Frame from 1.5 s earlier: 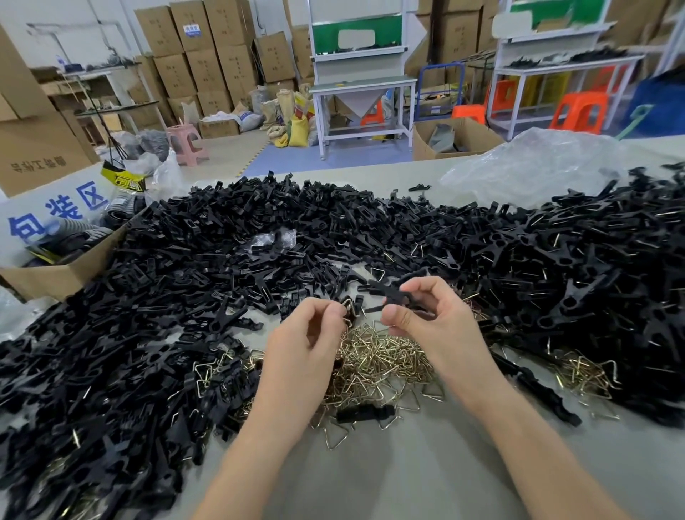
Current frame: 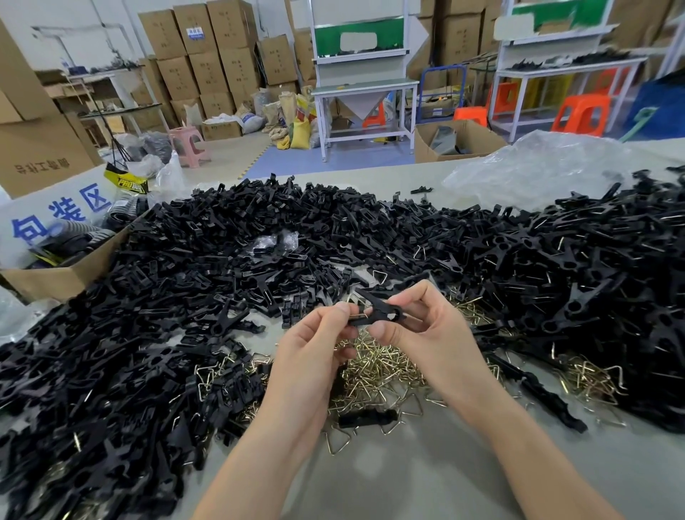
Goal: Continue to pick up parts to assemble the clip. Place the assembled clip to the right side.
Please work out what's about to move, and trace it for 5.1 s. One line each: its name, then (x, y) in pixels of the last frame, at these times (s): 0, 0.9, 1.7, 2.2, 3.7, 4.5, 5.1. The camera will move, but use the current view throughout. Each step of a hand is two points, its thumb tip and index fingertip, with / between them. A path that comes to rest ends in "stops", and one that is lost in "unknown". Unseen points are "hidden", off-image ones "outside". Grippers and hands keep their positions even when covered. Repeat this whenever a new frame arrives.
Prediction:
black plastic clip: (377, 309) (374, 313) (352, 350) (350, 345) hidden hidden hidden
black plastic clip half: hidden hidden hidden hidden (365, 398) (390, 304) (384, 305)
left hand: (350, 306)/(365, 314) (358, 314)/(363, 329) (379, 324)/(404, 356) (368, 314)/(356, 376) (312, 310)/(310, 324) (348, 309)/(347, 283) (355, 308)/(368, 302)
right hand: (366, 327)/(388, 306) (363, 334)/(381, 311) (354, 348)/(338, 321) (348, 362)/(329, 321) (335, 417)/(341, 399) (394, 312)/(377, 296) (385, 312)/(375, 285)

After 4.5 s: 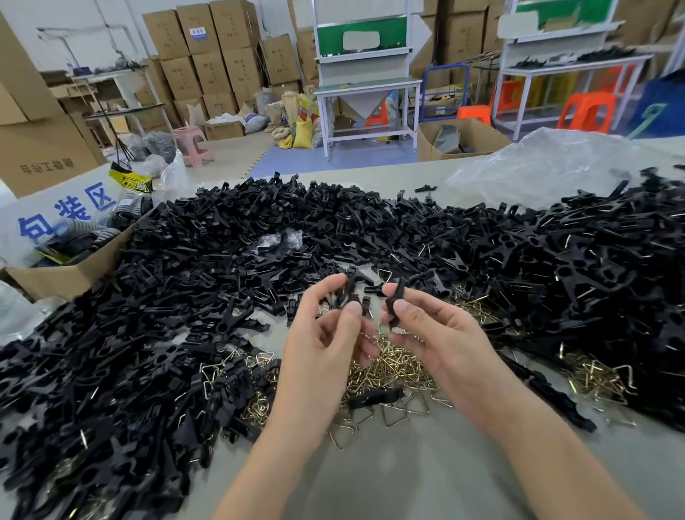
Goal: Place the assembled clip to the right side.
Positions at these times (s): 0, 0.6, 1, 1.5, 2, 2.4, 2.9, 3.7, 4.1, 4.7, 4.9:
black plastic clip half: (396, 302) (390, 303) (380, 309) (381, 309) (379, 309) (378, 312) (398, 286) (408, 291) (383, 310) (379, 315) (379, 315)
black plastic clip half: (348, 294) (350, 298) (360, 305) (359, 306) (364, 317) (364, 319) (397, 290) (403, 296) (379, 319) (377, 323) (376, 324)
gold wire spring: hidden hidden hidden hidden hidden hidden hidden (358, 319) (353, 303) (362, 310) (361, 313)
left hand: (354, 307)/(353, 281) (361, 306)/(374, 300) (367, 304)/(377, 295) (371, 306)/(380, 296) (363, 305)/(385, 303) (368, 306)/(384, 302) (363, 317)/(372, 315) (352, 312)/(365, 313) (342, 302)/(348, 306) (360, 309)/(366, 324) (358, 310)/(359, 323)
right hand: (400, 310)/(383, 294) (391, 311)/(381, 283) (377, 317)/(364, 289) (382, 316)/(365, 292) (384, 322)/(364, 299) (384, 322)/(365, 298) (393, 303)/(388, 286) (402, 306)/(408, 282) (379, 325)/(376, 291) (375, 331)/(372, 298) (373, 331)/(371, 297)

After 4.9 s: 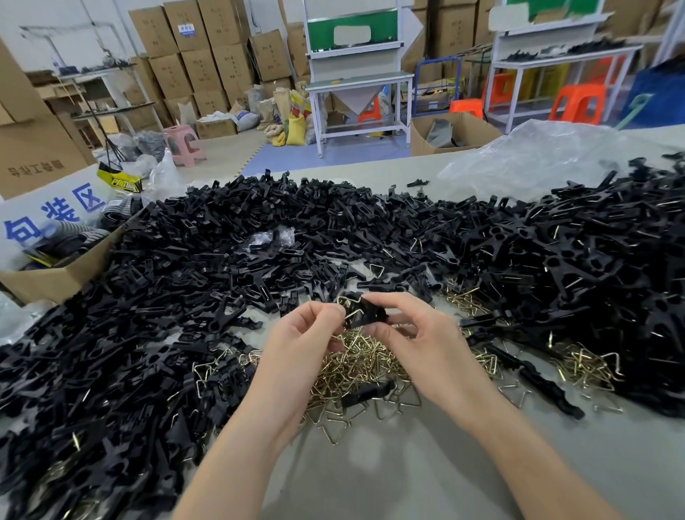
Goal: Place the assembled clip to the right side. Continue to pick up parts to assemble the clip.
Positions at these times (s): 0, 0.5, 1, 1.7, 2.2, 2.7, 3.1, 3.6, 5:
black plastic clip half: (369, 310) (370, 310) (373, 313) (343, 344) (348, 338) (397, 282) hidden hidden hidden
black plastic clip half: (367, 318) (368, 319) (370, 321) hidden hidden (395, 288) hidden hidden hidden
black plastic clip half: (368, 393) (368, 393) (368, 393) (368, 393) (368, 393) (368, 393) (368, 393) (376, 377) (395, 297)
left hand: (347, 305)/(349, 318) (348, 313)/(352, 324) (350, 317)/(352, 329) (382, 331)/(392, 339) (373, 321)/(377, 340) (370, 304)/(369, 295) (306, 324)/(290, 334) (295, 311)/(292, 347) (351, 307)/(360, 299)
right hand: (365, 326)/(361, 292) (369, 328)/(360, 295) (375, 324)/(359, 294) (350, 346)/(325, 327) (355, 353)/(337, 298) (381, 298)/(385, 279) (433, 272)/(420, 265) (338, 399)/(344, 390) (397, 295)/(386, 282)

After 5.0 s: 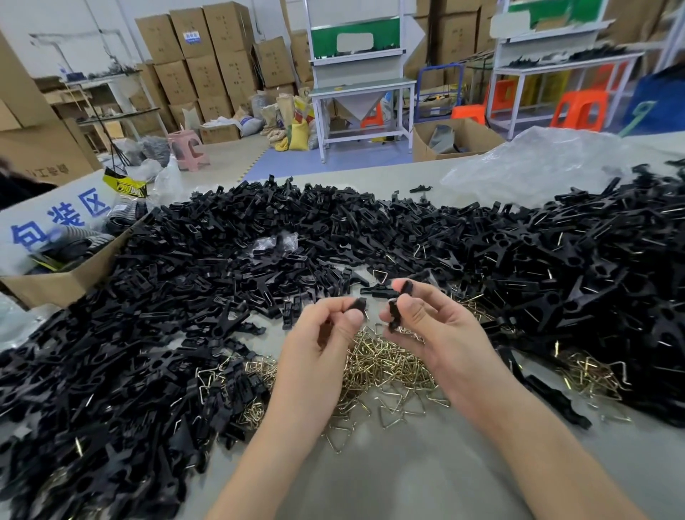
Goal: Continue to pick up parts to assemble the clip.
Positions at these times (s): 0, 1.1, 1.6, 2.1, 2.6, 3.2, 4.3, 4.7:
black plastic clip half: (399, 305) (379, 322) (379, 315) (383, 321) (394, 294) (384, 304) (369, 322) (368, 323)
black plastic clip half: (356, 308) (361, 328) (366, 324) (369, 311) (389, 300) (382, 313) (366, 331) (365, 331)
left hand: (355, 313)/(364, 305) (354, 306)/(368, 311) (353, 314)/(373, 314) (369, 316)/(374, 323) (379, 363)/(365, 337) (343, 317)/(352, 303) (339, 315)/(344, 288) (344, 314)/(338, 293)
right hand: (401, 302)/(390, 288) (373, 325)/(366, 312) (370, 324)/(362, 309) (360, 331)/(374, 300) (397, 312)/(401, 276) (388, 323)/(387, 286) (376, 335)/(366, 298) (376, 336)/(366, 297)

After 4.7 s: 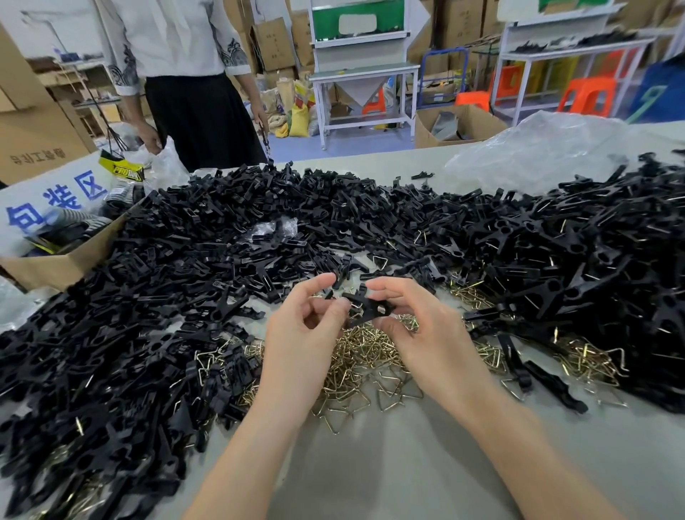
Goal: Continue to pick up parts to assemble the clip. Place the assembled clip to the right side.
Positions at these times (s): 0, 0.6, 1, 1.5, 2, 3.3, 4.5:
black plastic clip half: (367, 307) (365, 306) (340, 318) (342, 326) (343, 329) (347, 338) hidden
left hand: (344, 298)/(337, 276) (357, 304)/(365, 288) (380, 318)/(393, 311) (391, 322)/(394, 330) (395, 335)/(403, 336) (390, 329)/(403, 347) (307, 291)/(298, 277)
right hand: (375, 321)/(365, 281) (373, 320)/(365, 281) (366, 331)/(346, 294) (362, 341)/(340, 287) (368, 340)/(342, 321) (356, 351)/(339, 324) (402, 293)/(387, 273)

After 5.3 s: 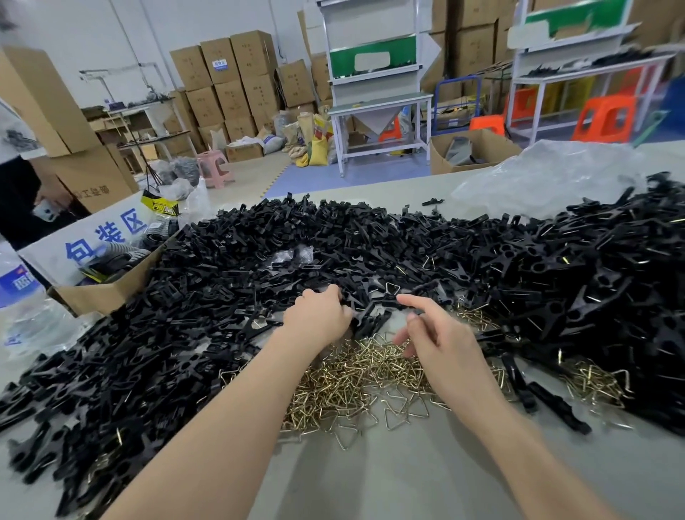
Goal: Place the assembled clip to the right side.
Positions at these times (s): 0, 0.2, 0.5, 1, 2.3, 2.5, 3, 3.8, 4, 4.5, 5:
black plastic clip half: hidden hidden (395, 312) (403, 319) (401, 316) (402, 315) (404, 314) (419, 303) (431, 298) (419, 303) (393, 327)
black plastic clip half: hidden (339, 297) (382, 325) (355, 317) (386, 308) (381, 307) (384, 306) (413, 296) (431, 292) (417, 298) (389, 318)
left hand: (343, 305)/(334, 296) (335, 300)/(331, 290) (396, 326)/(392, 297) (364, 312)/(371, 296) (374, 322)/(386, 311) (370, 317)/(380, 308) (372, 319)/(384, 310) (390, 334)/(397, 306) (394, 362)/(389, 339) (362, 319)/(374, 317) (364, 318)/(371, 320)
right hand: (408, 314)/(392, 297) (413, 311)/(398, 294) (391, 316)/(376, 305) (417, 300)/(403, 305) (388, 323)/(382, 303) (391, 321)/(382, 303) (395, 324)/(384, 303) (408, 312)/(396, 305) (421, 307)/(420, 296) (407, 317)/(413, 302) (390, 339)/(389, 311)

